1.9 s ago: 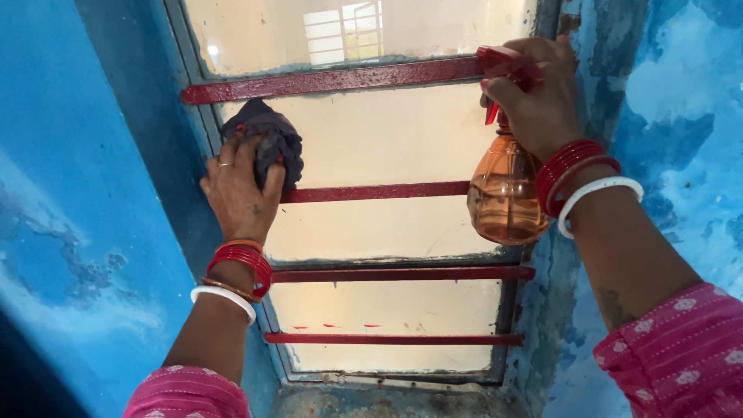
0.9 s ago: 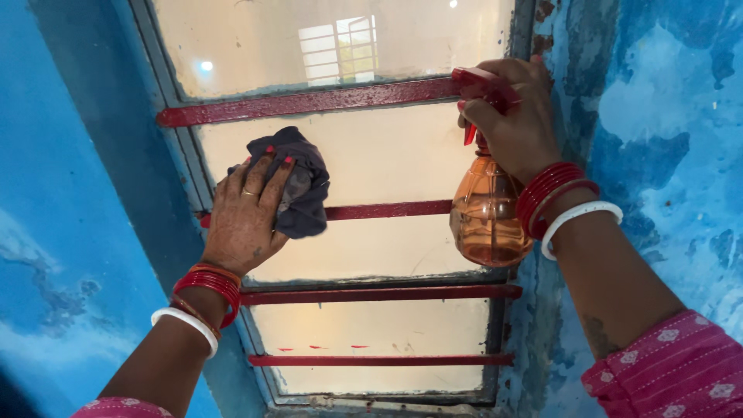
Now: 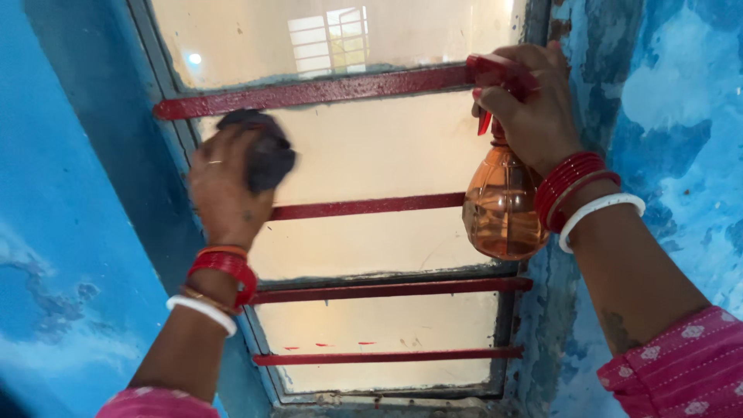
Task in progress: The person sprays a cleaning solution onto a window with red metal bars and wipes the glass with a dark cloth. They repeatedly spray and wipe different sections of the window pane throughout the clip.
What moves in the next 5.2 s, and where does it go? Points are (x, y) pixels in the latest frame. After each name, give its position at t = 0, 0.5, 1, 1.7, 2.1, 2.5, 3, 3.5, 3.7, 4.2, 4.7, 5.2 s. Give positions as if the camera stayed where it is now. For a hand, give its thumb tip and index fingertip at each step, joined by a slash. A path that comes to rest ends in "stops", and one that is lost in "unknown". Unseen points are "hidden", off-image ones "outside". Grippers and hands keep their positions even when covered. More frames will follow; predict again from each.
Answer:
dark cloth: (255, 151) (281, 197) (246, 218) (260, 201) (244, 216) (258, 235) (258, 196) (413, 179) (414, 180) (315, 189) (365, 143) (325, 174)
left hand: (271, 179)/(258, 134) (307, 203)/(276, 172) (285, 232)/(248, 195) (281, 192)/(249, 177) (273, 220)/(228, 205) (261, 211)/(250, 196) (291, 194)/(254, 158) (456, 202)/(440, 150) (459, 203)/(449, 151) (351, 213)/(338, 162) (364, 138)/(347, 119) (354, 189)/(337, 143)

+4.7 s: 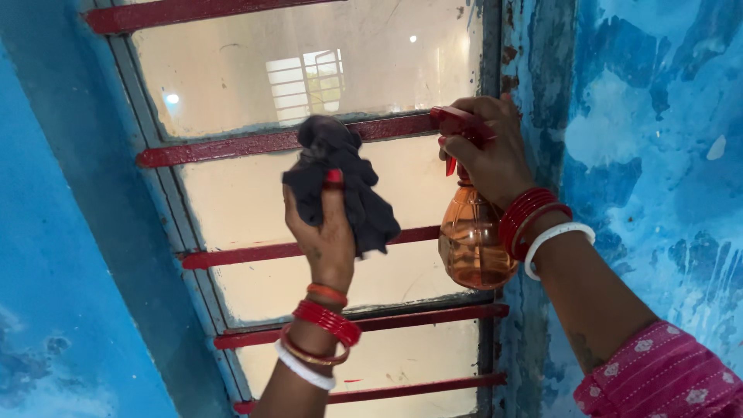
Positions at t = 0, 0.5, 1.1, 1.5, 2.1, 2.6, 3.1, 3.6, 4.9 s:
dark cloth: (340, 188) (304, 217) (302, 221) (301, 217) (303, 219) (301, 211) (399, 201) (313, 216) (271, 223)
orange spray bottle with red trigger: (476, 219) (474, 220) (474, 222) (472, 222) (473, 224) (472, 223) (474, 222) (478, 220) (466, 279)
left hand: (339, 184)/(322, 167) (331, 230)/(314, 189) (329, 285)/(338, 223) (319, 248)/(336, 211) (342, 262)/(344, 222) (337, 239)/(320, 193) (441, 223)/(432, 180) (341, 241)/(330, 202) (304, 238)/(285, 206)
right hand: (445, 141)/(449, 120) (446, 143)/(449, 118) (445, 144)/(448, 119) (443, 145)/(448, 120) (442, 146)/(446, 125) (441, 145)/(447, 117) (442, 148)/(446, 125) (442, 149)/(444, 119) (450, 221)/(451, 209)

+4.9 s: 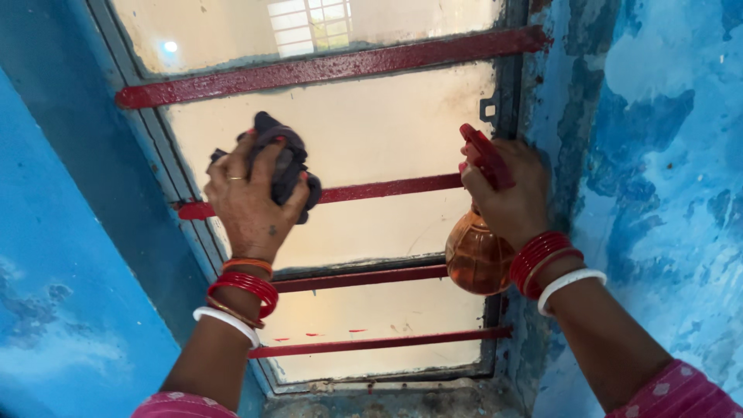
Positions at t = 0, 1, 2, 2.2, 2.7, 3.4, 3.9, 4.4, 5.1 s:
dark cloth: (271, 166) (249, 172) (413, 148) (413, 146) (257, 171) (292, 165) (408, 150) (364, 161) (237, 178)
left hand: (307, 183)/(285, 148) (287, 192)/(266, 156) (464, 172)/(446, 132) (468, 170)/(449, 131) (295, 184)/(275, 156) (333, 181)/(309, 157) (462, 177)/(444, 140) (405, 192)/(387, 152) (275, 188)/(251, 167)

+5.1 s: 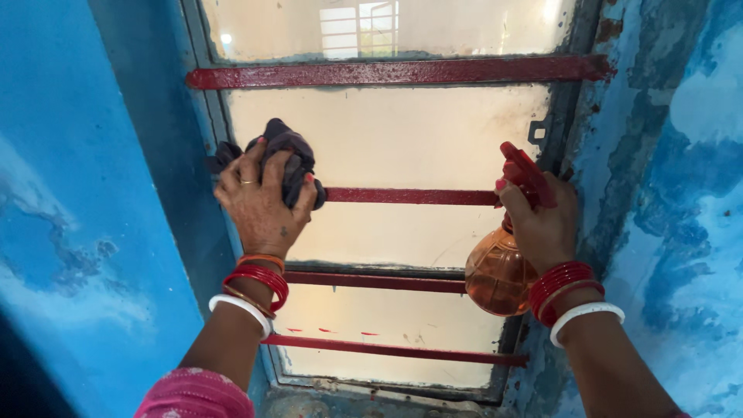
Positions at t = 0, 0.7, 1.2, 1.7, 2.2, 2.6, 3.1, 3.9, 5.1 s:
dark cloth: (276, 164) (448, 163) (279, 163) (305, 147) (449, 140) (327, 151) (272, 159) (434, 160) (260, 143)
left hand: (310, 178)/(291, 155) (496, 200)/(490, 157) (317, 183)/(301, 148) (341, 147)/(304, 122) (498, 181)/(495, 125) (367, 179)/(359, 138) (306, 173)/(286, 139) (477, 193)/(463, 149) (265, 126)/(232, 107)
right hand: (501, 184)/(504, 178) (505, 187)/(507, 162) (507, 182)/(509, 167) (502, 183)/(504, 180) (501, 183)/(504, 174) (505, 181)/(507, 173) stops

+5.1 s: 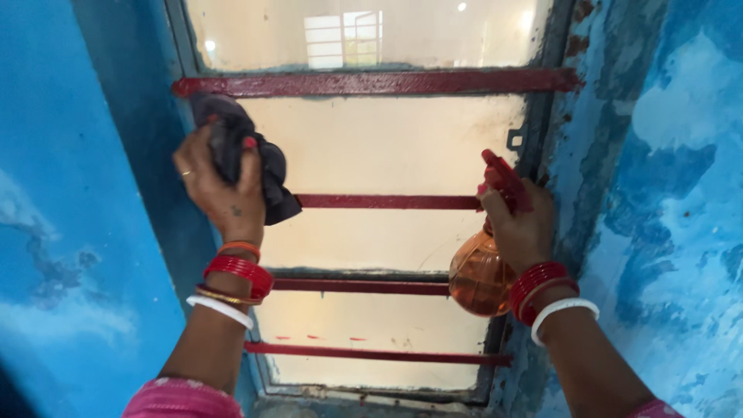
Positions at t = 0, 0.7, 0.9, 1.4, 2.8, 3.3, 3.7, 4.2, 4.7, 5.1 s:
dark cloth: (244, 158) (293, 94) (360, 95) (477, 98) (354, 100) (349, 99) (356, 98) (416, 95) (317, 97) (304, 100)
orange spray bottle with red trigger: (485, 253) (483, 255) (483, 254) (484, 255) (504, 226) (514, 161) (513, 158) stops
left hand: (249, 141)/(216, 123) (330, 92)/(292, 54) (412, 116)/(384, 63) (520, 134)/(531, 71) (400, 119)/(388, 67) (395, 120)/(383, 67) (410, 118)/(393, 62) (468, 129)/(466, 60) (359, 123)/(350, 65) (345, 113)/(330, 66)
right hand: (483, 189)/(484, 180) (479, 193)/(482, 184) (480, 192)/(482, 182) (481, 189)/(484, 192) (477, 144)/(484, 138) (513, 60)/(509, 22) (492, 56)/(497, 63) (502, 57)/(493, 27) (505, 54)/(495, 34) (497, 59)/(494, 57)

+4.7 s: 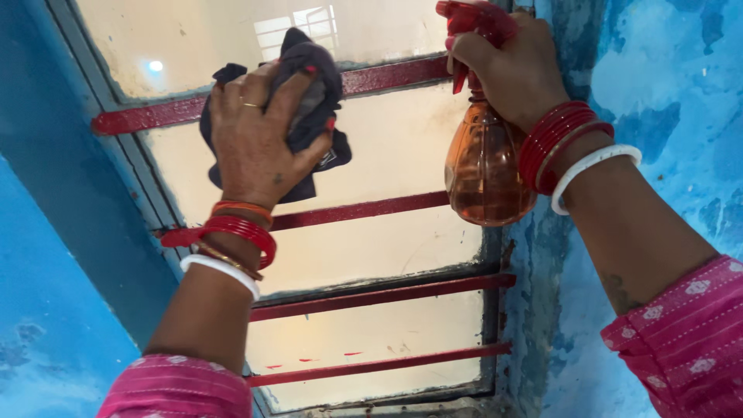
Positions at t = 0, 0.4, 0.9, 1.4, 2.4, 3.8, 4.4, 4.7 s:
dark cloth: (279, 114) (265, 119) (266, 116) (270, 116) (176, 133) (363, 103) (288, 93) (290, 95)
left hand: (327, 134)/(307, 76) (310, 125)/(286, 80) (312, 124)/(288, 77) (318, 117)/(291, 70) (211, 142)/(178, 99) (413, 118)/(395, 60) (308, 74)/(296, 21) (321, 102)/(331, 56)
right hand: (459, 43)/(446, 24) (453, 49)/(449, 47) (453, 39)/(439, 19) (452, 40)/(440, 9) (462, 38)/(443, 6) (461, 36)/(445, 2) (462, 38)/(445, 6) (462, 40)/(446, 9)

